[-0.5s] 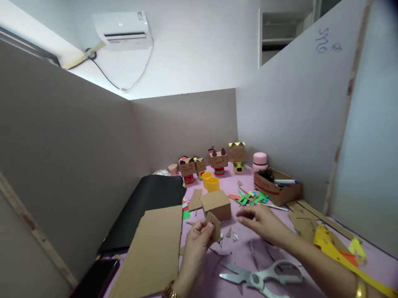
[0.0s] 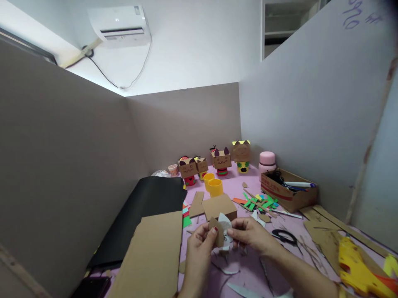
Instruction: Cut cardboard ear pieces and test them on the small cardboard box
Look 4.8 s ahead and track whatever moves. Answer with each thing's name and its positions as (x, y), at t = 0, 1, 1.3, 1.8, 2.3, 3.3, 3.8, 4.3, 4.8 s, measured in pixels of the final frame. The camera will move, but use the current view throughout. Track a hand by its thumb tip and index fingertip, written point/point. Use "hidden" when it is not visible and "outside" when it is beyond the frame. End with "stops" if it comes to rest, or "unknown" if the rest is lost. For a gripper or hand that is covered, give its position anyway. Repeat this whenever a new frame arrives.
leaf-shaped cardboard ear piece: (216, 232) (211, 234) (212, 234) (209, 233) (209, 232) (210, 238) (212, 238) stops
left hand: (220, 228)/(220, 225) (214, 229)/(213, 226) (214, 232)/(213, 227) (214, 232)/(210, 225) (215, 233)/(207, 225) (225, 244)/(214, 233) (220, 254)/(211, 230) (222, 255)/(218, 230) (224, 255)/(221, 233)
right hand: (224, 230)/(228, 237) (225, 228)/(223, 230) (222, 237)/(212, 233) (223, 230)/(224, 234) (223, 233)/(224, 237) (225, 238)/(227, 238) stops

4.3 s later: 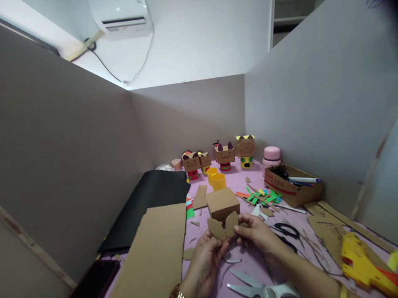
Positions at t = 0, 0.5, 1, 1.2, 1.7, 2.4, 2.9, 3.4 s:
black-handled scissors: (282, 233) (282, 233) (282, 233) (282, 233) (282, 233) (282, 233) (282, 233) (272, 231)
leaf-shaped cardboard ear piece: (216, 229) (217, 229) (216, 230) (212, 229) (209, 232) (205, 236) stops
leaf-shaped cardboard ear piece: (231, 224) (231, 226) (229, 227) (227, 229) (229, 239) (229, 257) hidden hidden
left hand: (224, 244)/(220, 221) (225, 244)/(223, 224) (232, 239)/(225, 224) (226, 233)/(219, 225) unknown
right hand: (230, 229)/(231, 227) (229, 228)/(230, 227) (229, 231)/(229, 230) (227, 232)/(228, 230) (233, 233)/(237, 237) (231, 256)/(235, 262) (240, 240)/(245, 246) (286, 240)/(273, 234)

